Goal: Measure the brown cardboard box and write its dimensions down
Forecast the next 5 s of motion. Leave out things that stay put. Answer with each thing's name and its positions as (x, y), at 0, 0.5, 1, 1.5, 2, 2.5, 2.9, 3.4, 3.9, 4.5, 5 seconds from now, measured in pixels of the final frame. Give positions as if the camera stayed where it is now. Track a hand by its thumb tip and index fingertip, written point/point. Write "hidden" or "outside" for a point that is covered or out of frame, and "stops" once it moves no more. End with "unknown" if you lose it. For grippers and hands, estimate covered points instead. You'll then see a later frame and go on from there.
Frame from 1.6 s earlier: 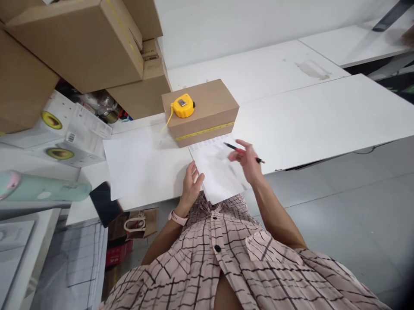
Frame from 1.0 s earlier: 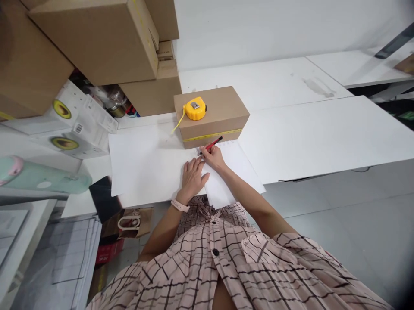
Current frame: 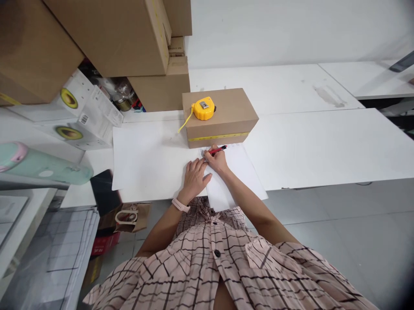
yellow tape measure: (204, 108) (204, 108) (204, 108) (204, 108) (204, 108) (204, 108) (204, 108) (204, 108) (206, 104) (214, 113) (168, 108)
red and black pen: (215, 151) (216, 150) (217, 150) (217, 150) (217, 150) (217, 150) (218, 150) (248, 167) (239, 166) stops
left hand: (210, 174)/(208, 163) (210, 173)/(208, 163) (210, 174)/(208, 163) (210, 173)/(208, 163) (210, 173)/(208, 163) (210, 173)/(208, 163) (210, 173)/(208, 163) (208, 167)/(206, 158) (215, 111)/(202, 93) (214, 102)/(208, 96) (169, 98)/(168, 100)
right hand: (206, 151)/(210, 155) (207, 151)/(211, 155) (207, 150)/(211, 154) (207, 151)/(211, 154) (207, 151)/(211, 154) (208, 151)/(212, 154) (209, 150)/(213, 154) (245, 168)/(240, 156) (251, 164)/(245, 154) (249, 97)/(249, 103) (246, 101)/(250, 103)

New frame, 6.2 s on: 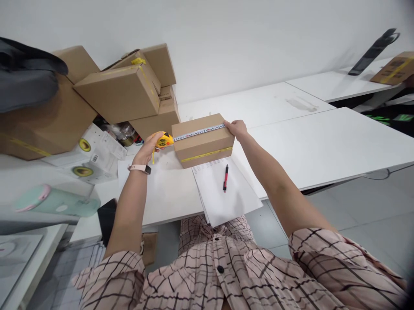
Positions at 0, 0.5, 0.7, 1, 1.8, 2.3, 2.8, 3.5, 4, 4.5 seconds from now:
yellow tape measure: (165, 140) (205, 180) (208, 162) (213, 159) (218, 159) (219, 160) (180, 168) (190, 155) (217, 172) (221, 174)
brown cardboard box with yellow tape stripe: (202, 140) (202, 140) (202, 140) (202, 140) (202, 140) (202, 140) (202, 140) (199, 130) stops
left hand: (163, 133)/(166, 135) (203, 172)/(209, 169) (206, 154)/(213, 157) (209, 146)/(216, 152) (219, 147)/(221, 152) (219, 147)/(221, 153) (183, 164)/(178, 160) (194, 150)/(190, 144) (221, 168)/(217, 164) (226, 172)/(219, 165)
right hand: (224, 122)/(230, 128) (209, 104)/(210, 111) (211, 106)/(207, 110) (204, 116)/(201, 117) (206, 123)/(200, 118) (204, 123)/(198, 119) unknown

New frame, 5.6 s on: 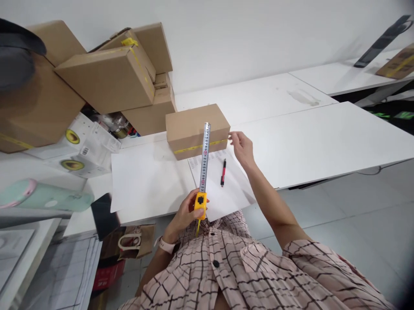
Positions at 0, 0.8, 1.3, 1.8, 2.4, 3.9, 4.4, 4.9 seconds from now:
yellow tape measure: (201, 205) (197, 193) (175, 176) (171, 177) stops
red and black pen: (223, 172) (224, 170) (227, 170) (208, 159) stops
left hand: (204, 209)/(204, 192) (203, 201)/(189, 173) (181, 178)/(176, 165) (207, 184)/(204, 172) stops
right hand: (233, 135)/(227, 135) (216, 177)/(219, 179) (221, 164)/(215, 161) (195, 158)/(199, 160) (198, 161)/(203, 164) stops

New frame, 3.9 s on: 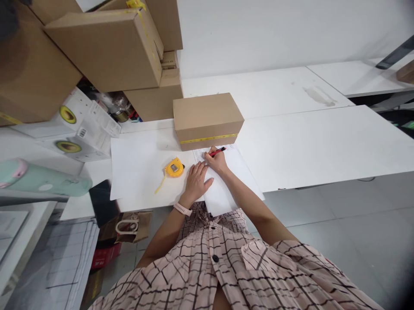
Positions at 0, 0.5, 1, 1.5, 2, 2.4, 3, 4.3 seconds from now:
red and black pen: (215, 152) (214, 152) (215, 153) (215, 153) (216, 152) (216, 151) (233, 169) (234, 168)
left hand: (212, 178)/(209, 166) (212, 178)/(209, 166) (212, 178)/(209, 166) (212, 178)/(209, 166) (212, 178)/(209, 166) (212, 178)/(209, 166) (182, 173)/(174, 162) unknown
right hand: (206, 153)/(211, 157) (205, 153)/(210, 157) (206, 154)/(211, 157) (206, 153)/(211, 157) (207, 153)/(212, 156) (207, 153)/(212, 156) (243, 167)/(235, 159) (230, 102)/(233, 109)

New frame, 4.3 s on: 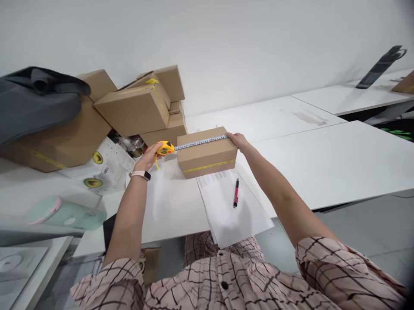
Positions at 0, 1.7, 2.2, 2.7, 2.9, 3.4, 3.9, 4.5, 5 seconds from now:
yellow tape measure: hidden (183, 171) (210, 165) (218, 166) (219, 167) (181, 181) (175, 165) (219, 191) (226, 191)
right hand: (226, 134)/(230, 139) (222, 123)/(222, 126) (207, 128)/(204, 130) (207, 132)/(202, 131) (206, 134)/(200, 132) (241, 137)/(235, 137) (225, 127)/(233, 124) (221, 129)/(213, 122) (218, 131)/(209, 127)

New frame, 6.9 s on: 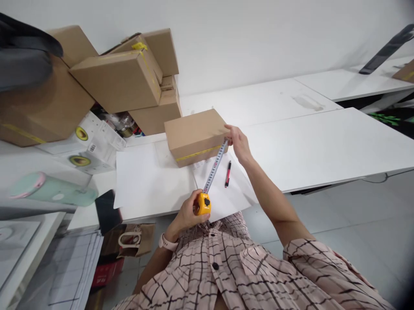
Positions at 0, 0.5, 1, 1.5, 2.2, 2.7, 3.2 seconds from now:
yellow tape measure: (204, 204) (205, 194) (176, 136) (183, 133) stops
red and black pen: (228, 174) (228, 174) (229, 175) (249, 169) (237, 215) (231, 217) (228, 217)
left hand: (209, 216)/(204, 192) (210, 203)/(201, 178) (185, 146)/(174, 125) (184, 152)/(176, 142) (200, 212)/(203, 208) (198, 211)/(200, 214) (192, 207)/(197, 207)
right hand: (230, 130)/(221, 132) (217, 170)/(211, 171) (228, 169)/(226, 165) (246, 168)/(248, 165) (230, 212)/(226, 210) (224, 212)/(219, 210) (223, 217)/(219, 214)

